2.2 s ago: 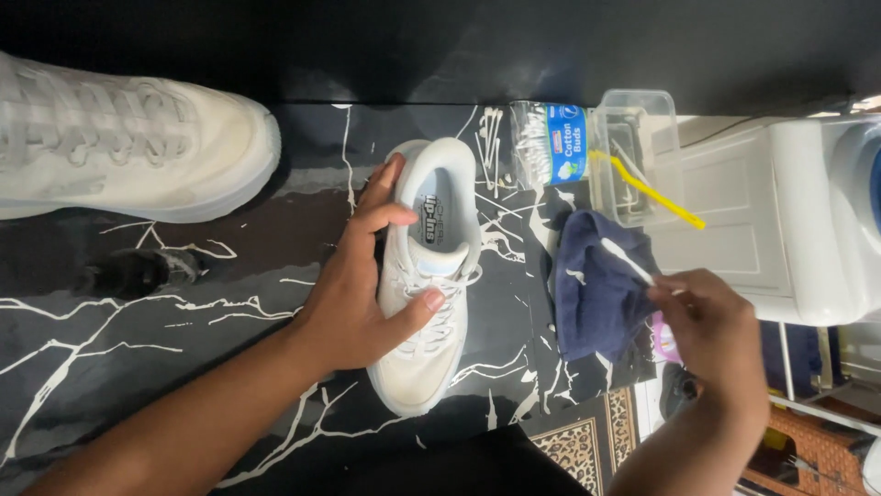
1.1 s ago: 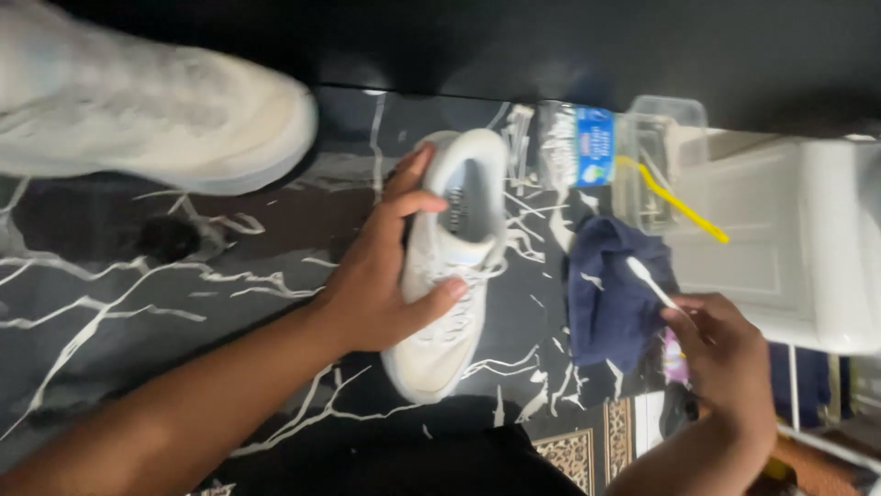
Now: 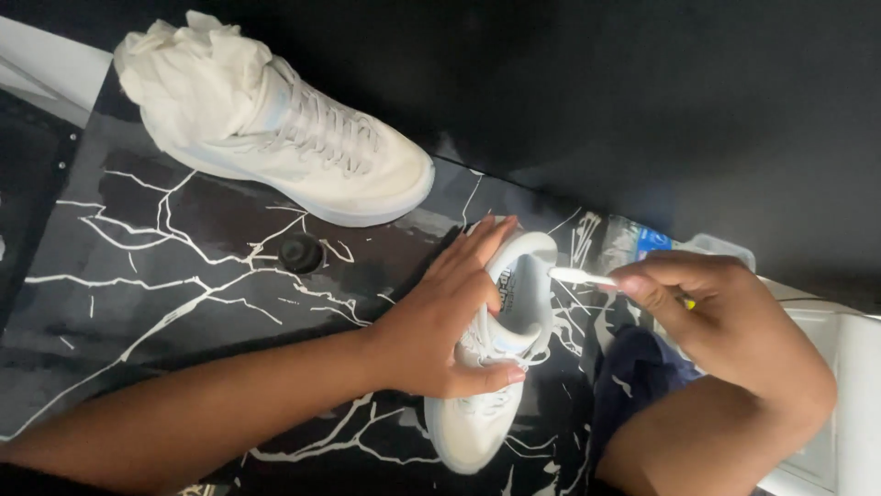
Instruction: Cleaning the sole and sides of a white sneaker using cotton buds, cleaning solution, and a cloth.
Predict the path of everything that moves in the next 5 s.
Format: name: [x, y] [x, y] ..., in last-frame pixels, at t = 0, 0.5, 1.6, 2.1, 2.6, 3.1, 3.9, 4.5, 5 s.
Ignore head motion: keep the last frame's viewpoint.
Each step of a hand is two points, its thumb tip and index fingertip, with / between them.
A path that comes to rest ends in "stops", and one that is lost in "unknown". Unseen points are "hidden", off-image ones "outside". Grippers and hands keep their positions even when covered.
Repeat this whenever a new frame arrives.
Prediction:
white toothbrush: [600, 280] [588, 262] [593, 262] [546, 247] [611, 257] [563, 246] [580, 257] [597, 258] [580, 260]
left hand: [516, 371]/[491, 319] [510, 373]/[504, 307] stops
right hand: [628, 283]/[610, 297] [608, 271]/[616, 301] [615, 266]/[632, 308] [563, 258]/[585, 298] [629, 264]/[638, 305] [577, 256]/[587, 295] [597, 270]/[599, 300] [613, 269]/[614, 294] [593, 270]/[604, 294]

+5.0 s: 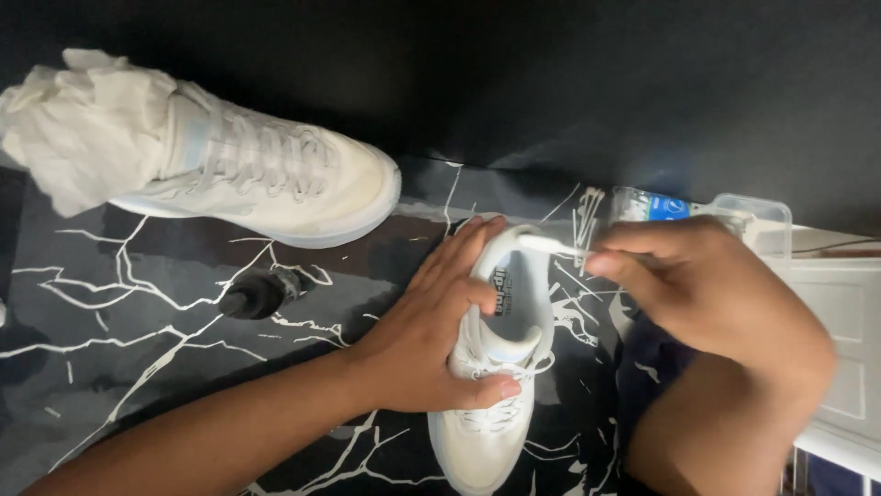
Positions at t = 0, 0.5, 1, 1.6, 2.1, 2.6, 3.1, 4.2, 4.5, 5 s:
white toothbrush: [574, 252] [591, 260] [558, 251] [549, 247] [566, 243] [559, 242] [581, 243] [555, 248] [554, 246] [538, 253]
right hand: [589, 264]/[606, 288] [609, 279]/[601, 287] [572, 264]/[568, 279] [564, 255]/[587, 294] [582, 254]/[608, 289] [576, 257]/[567, 271] [595, 255]/[604, 288] [571, 262]/[582, 292] [570, 261]/[584, 291] [552, 265]/[592, 303]

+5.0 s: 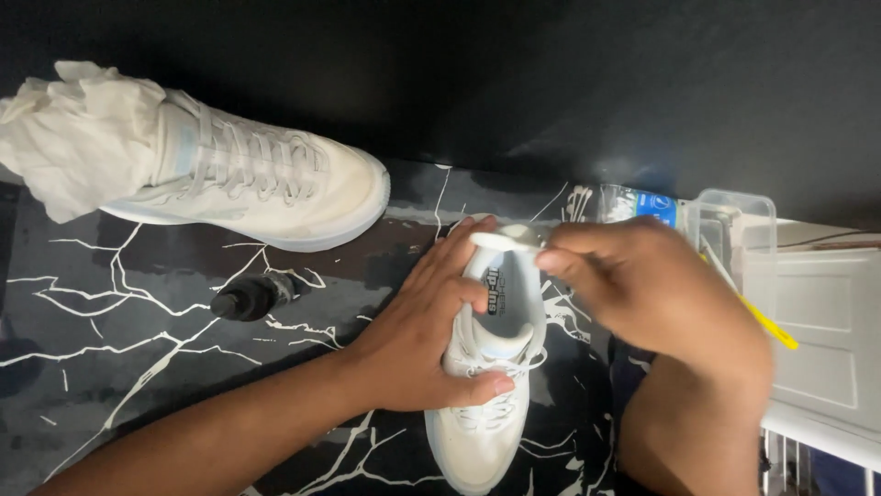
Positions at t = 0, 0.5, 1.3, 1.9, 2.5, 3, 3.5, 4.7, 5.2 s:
white toothbrush: [526, 248] [556, 240] [581, 244] [577, 237] [546, 237] [553, 241] [573, 247] [565, 238] [564, 234]
right hand: [539, 259]/[580, 295] [572, 247]/[600, 284] [594, 253]/[596, 290] [593, 247]/[583, 267] [560, 244]/[582, 289] [567, 256]/[570, 281] [587, 256]/[582, 278] [577, 247]/[574, 275] [579, 245]/[577, 273]

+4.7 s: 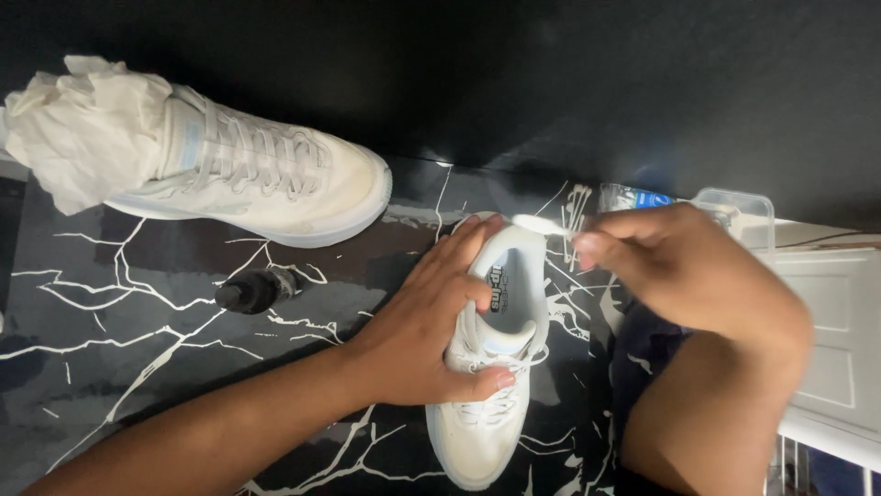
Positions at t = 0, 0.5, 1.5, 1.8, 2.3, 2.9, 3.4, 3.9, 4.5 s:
white toothbrush: [566, 233] [565, 229] [535, 243] [555, 240] [577, 247] [551, 240] [575, 244] [535, 244] [555, 240]
left hand: [505, 373]/[481, 317] [506, 375]/[481, 318] [506, 378]/[483, 315] [506, 375]/[483, 318] [505, 375]/[482, 317] [504, 376]/[484, 317] [507, 376]/[506, 252] [507, 394]/[473, 222] [503, 384]/[476, 225]
right hand: [578, 241]/[574, 270] [579, 239]/[577, 268] [549, 255]/[563, 287] [567, 255]/[571, 281] [590, 259]/[601, 296] [575, 243]/[560, 276] [593, 248]/[609, 300] [551, 254]/[580, 298] [569, 251]/[572, 285]

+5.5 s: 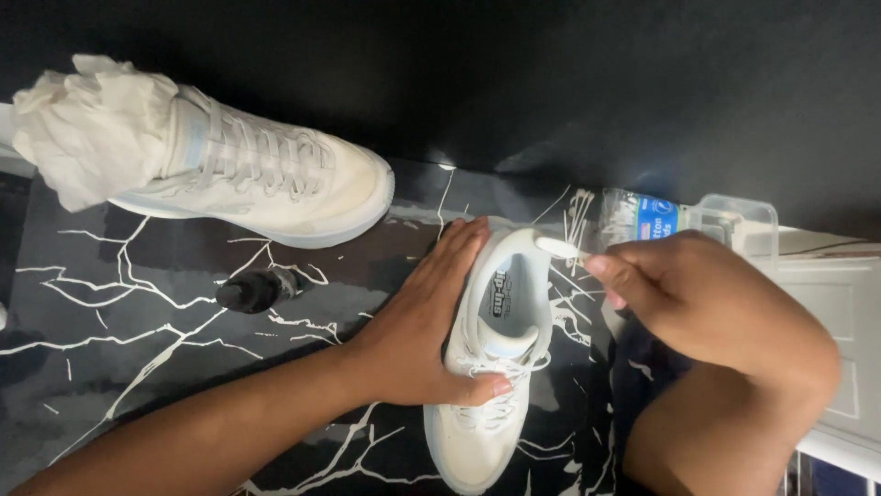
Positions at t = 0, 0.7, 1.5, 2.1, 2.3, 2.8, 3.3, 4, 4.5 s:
white toothbrush: [577, 255] [520, 255] [564, 239] [564, 237] [592, 240] [524, 240] [529, 255] [560, 241] [572, 252]
right hand: [595, 259]/[623, 321] [531, 269]/[576, 315] [577, 243]/[625, 311] [579, 240]/[620, 310] [617, 235]/[633, 304] [535, 247]/[595, 297] [544, 260]/[611, 312] [572, 239]/[623, 311] [585, 252]/[620, 318]

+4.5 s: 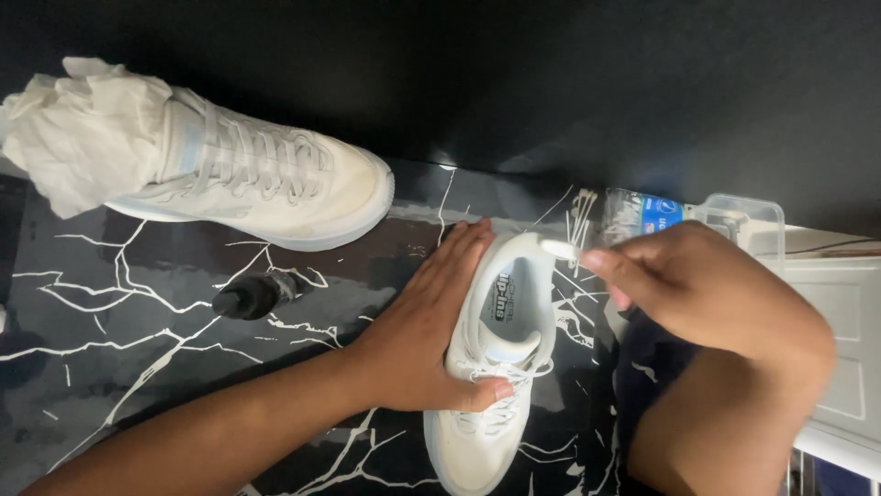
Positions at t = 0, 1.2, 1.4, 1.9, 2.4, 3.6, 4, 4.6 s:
white toothbrush: [575, 255] [568, 262] [572, 264] [577, 259] [533, 250] [670, 203] outside [723, 292]
right hand: [589, 255]/[625, 322] [578, 266]/[611, 334] [581, 268]/[611, 329] [587, 259]/[623, 323] [545, 255]/[625, 317] [685, 211]/[688, 281] [860, 263]/[868, 231] [741, 319]/[735, 292]

